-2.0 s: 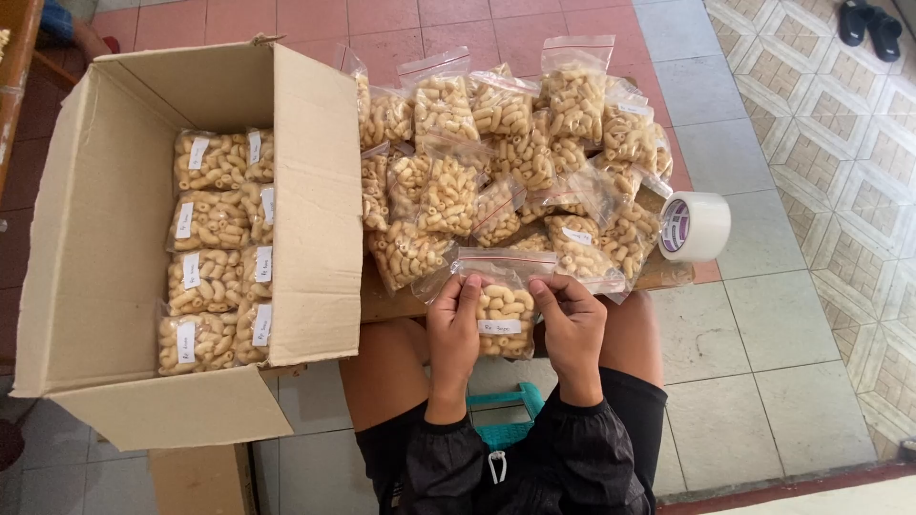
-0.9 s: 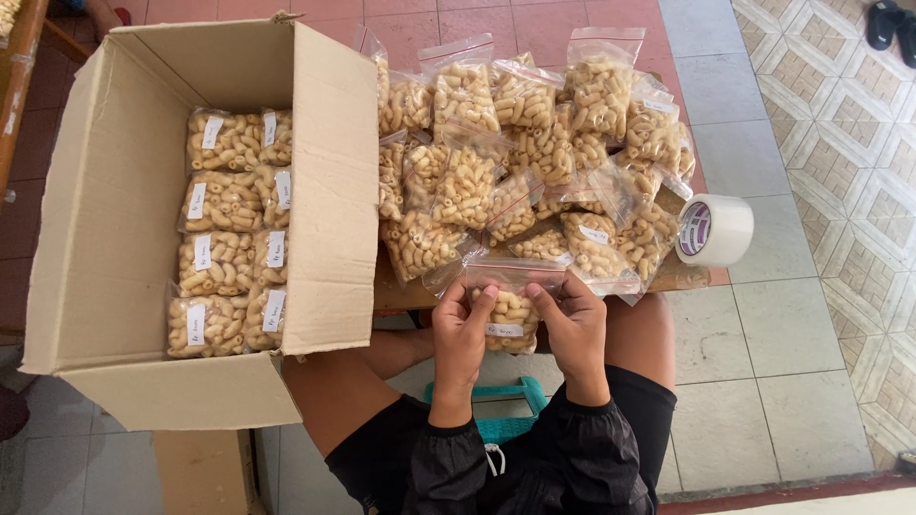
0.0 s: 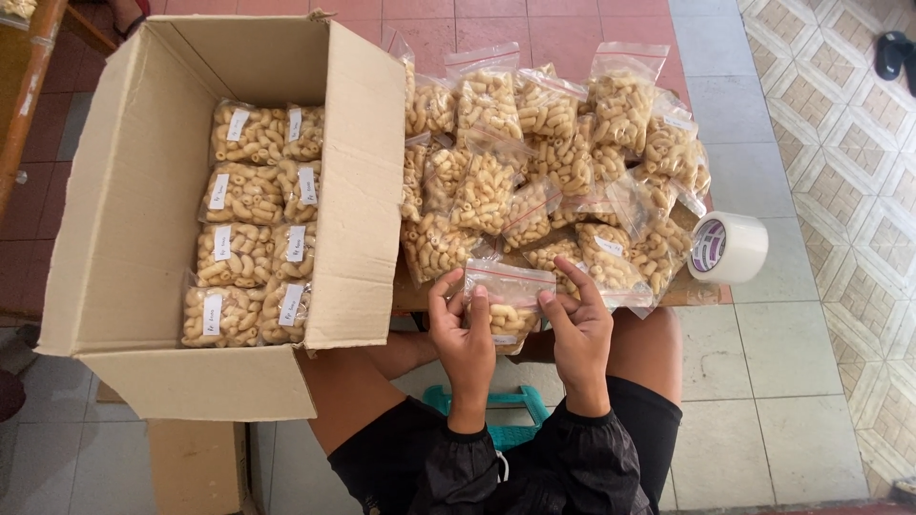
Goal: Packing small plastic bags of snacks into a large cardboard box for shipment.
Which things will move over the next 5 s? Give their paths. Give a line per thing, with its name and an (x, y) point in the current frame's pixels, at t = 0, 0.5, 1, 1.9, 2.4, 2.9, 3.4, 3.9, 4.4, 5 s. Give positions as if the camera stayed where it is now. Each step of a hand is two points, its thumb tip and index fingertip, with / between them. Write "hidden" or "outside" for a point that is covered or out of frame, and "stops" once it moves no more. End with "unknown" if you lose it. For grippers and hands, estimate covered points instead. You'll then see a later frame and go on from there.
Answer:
left hand: (481, 292)/(465, 272) (500, 296)/(481, 265) (494, 293)/(496, 284) (476, 288)/(473, 287) (469, 293)/(464, 289) (468, 293)/(463, 289) (471, 295)/(467, 292) (480, 299)/(473, 293) (476, 299)/(471, 293) (476, 293)/(489, 301)
right hand: (547, 296)/(562, 260) (558, 288)/(544, 282) (550, 290)/(547, 287) (528, 298)/(523, 296) (497, 319)/(505, 303) (507, 317)/(508, 298) (538, 295)/(530, 296) (525, 300)/(539, 280) (515, 317)/(530, 282) (537, 304)/(567, 273)

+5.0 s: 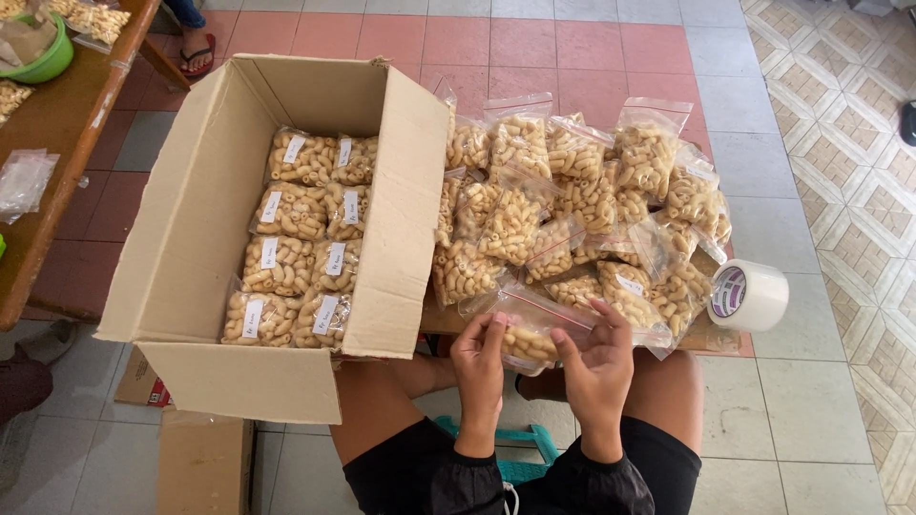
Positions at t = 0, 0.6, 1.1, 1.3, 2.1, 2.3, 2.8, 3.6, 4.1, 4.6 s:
labelled zip bag of macaroni snacks: (532, 339) (517, 355) (511, 357) (537, 343) (579, 312) (577, 311) (557, 306) (555, 233) (400, 175) (268, 275)
left hand: (500, 317)/(510, 326) (493, 312)/(504, 331) (481, 297)/(500, 301) (486, 299)/(486, 276) (559, 336)/(528, 285) (568, 348)/(528, 284) (546, 331)/(512, 280) (436, 329)/(410, 280) (191, 253)/(137, 215) (209, 261)/(168, 225)
right hand: (558, 332)/(589, 305) (496, 375)/(501, 330) (496, 389)/(514, 321) (526, 378)/(565, 321) (589, 344)/(619, 301) (587, 342)/(617, 301) (567, 342)/(597, 303) (560, 261)/(585, 226) (434, 194)/(425, 156) (282, 275)/(286, 247)

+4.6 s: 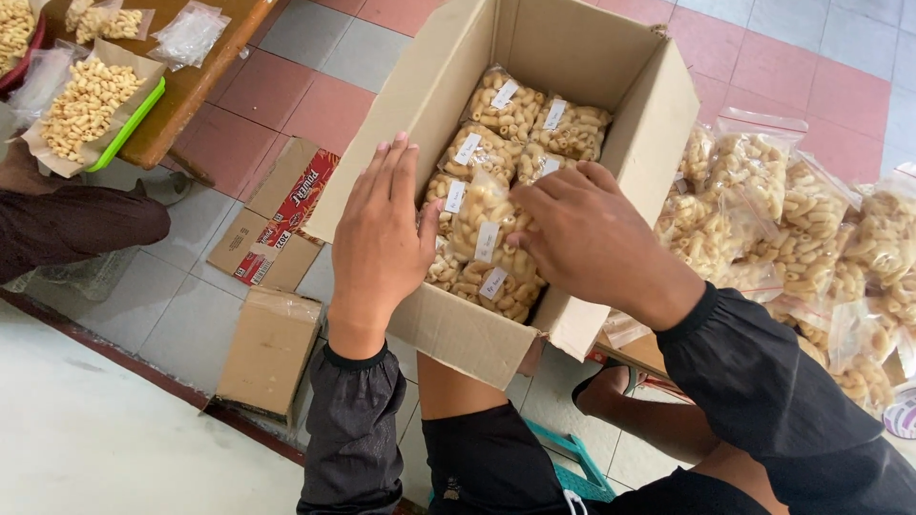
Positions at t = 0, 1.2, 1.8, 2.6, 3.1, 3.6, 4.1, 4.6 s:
labelled zip bag of macaroni snacks: (494, 233) (503, 284) (498, 287) (504, 293) (512, 284) stops
left hand: (439, 197)/(415, 146) (450, 207)/(417, 153) (453, 204)/(419, 152) (452, 206)/(420, 153) (450, 209)/(418, 157) (462, 217)/(437, 156) (790, 372)/(826, 330) (756, 444)/(767, 453)
right hand: (508, 238)/(515, 209) (503, 295)/(476, 260) (512, 286)/(508, 284) (509, 283)/(506, 282) (510, 257)/(497, 248) (725, 281)/(730, 282) outside (874, 447)/(899, 440)

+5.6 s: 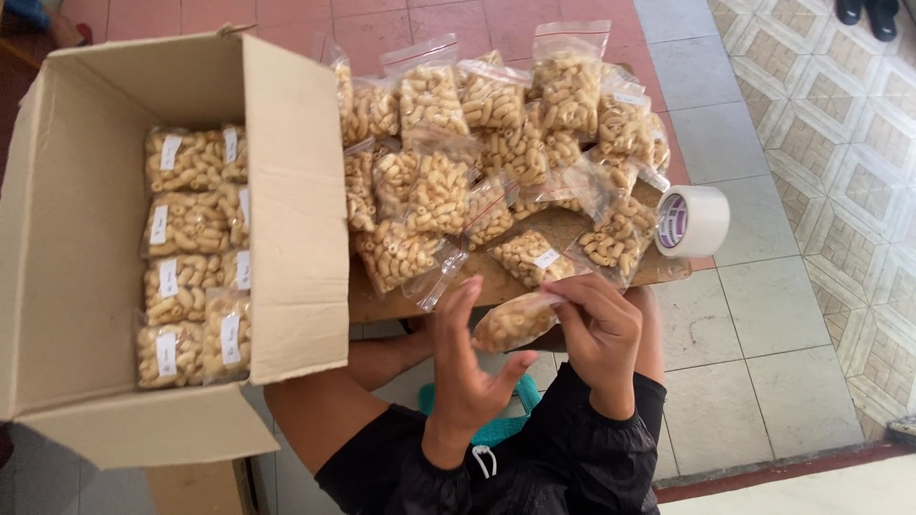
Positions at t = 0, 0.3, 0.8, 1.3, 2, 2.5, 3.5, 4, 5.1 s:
labelled zip bag of macaroni snacks: (515, 322) (501, 353) (493, 351) (495, 349) (490, 347) (487, 348) (492, 330) stops
left hand: (533, 355)/(477, 286) (482, 332)/(488, 315) (469, 333)/(478, 313) (467, 332)/(479, 314) (462, 329)/(473, 315) (464, 328)/(468, 311) (444, 328)/(450, 319) (449, 332)/(456, 326) (446, 336)/(445, 311)
right hand: (556, 292)/(547, 286) (510, 321)/(519, 281) (503, 308)/(497, 309) (502, 312)/(506, 313) (479, 335)/(487, 295) (512, 303)/(513, 298) (521, 305)/(519, 304) (528, 303)/(525, 301) (532, 303)/(525, 306)

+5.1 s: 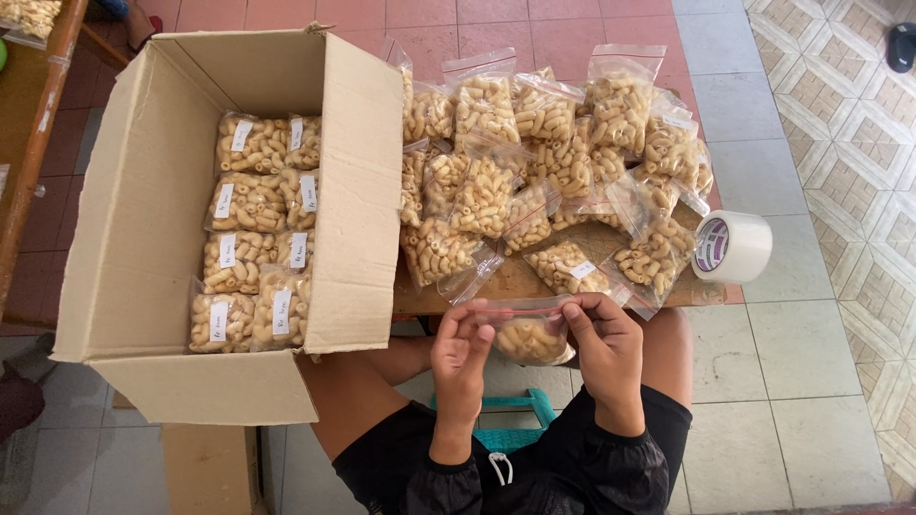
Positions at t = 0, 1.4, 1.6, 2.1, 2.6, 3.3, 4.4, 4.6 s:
labelled zip bag of macaroni snacks: (528, 335) (504, 347) (505, 347) (504, 346) (502, 347) (510, 347) (508, 337) (511, 332)
left hand: (487, 328)/(486, 305) (480, 328)/(489, 318) (481, 329)/(488, 320) (478, 327)/(489, 317) (476, 327)/(485, 319) (499, 330)/(499, 320) (474, 326)/(498, 304) (481, 324)/(500, 309)
right hand: (570, 306)/(563, 309) (524, 315)/(522, 312) (524, 316)/(522, 312) (523, 319)/(519, 316) (497, 340)/(508, 324) (508, 330)/(519, 322) (543, 314)/(541, 312) (550, 312)/(546, 311)

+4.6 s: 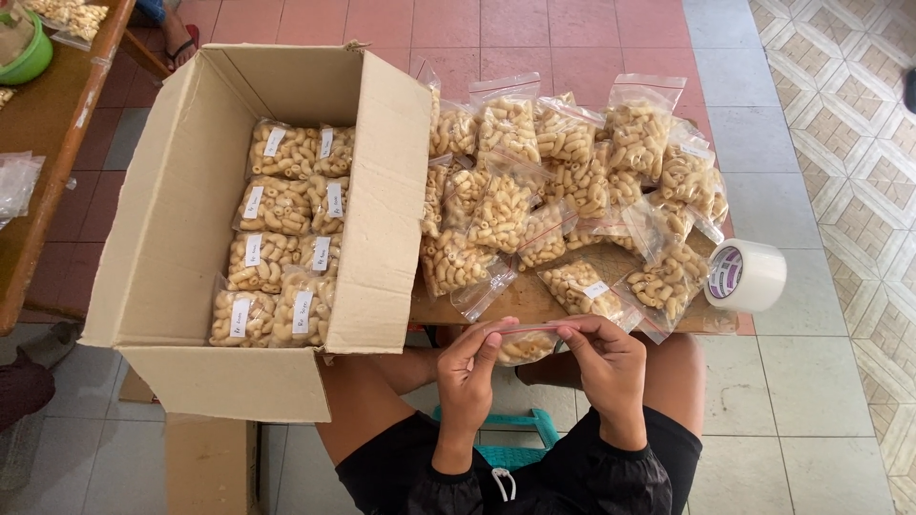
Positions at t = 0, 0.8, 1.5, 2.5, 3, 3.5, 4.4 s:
labelled zip bag of macaroni snacks: (524, 345) (532, 358) (542, 362) (522, 371) (482, 351) (484, 342) (527, 332)
left hand: (496, 334)/(515, 321) (518, 349)/(530, 343) (527, 365)/(524, 333) (508, 344)/(505, 332) (474, 326)/(468, 318) (483, 330)/(476, 319) (514, 356)/(501, 311)
right hand: (563, 328)/(559, 326) (572, 339)/(571, 319) (559, 327)/(553, 308) (536, 347)/(533, 321) (471, 392)/(485, 311) (482, 362)/(496, 313) (539, 359)/(544, 312)

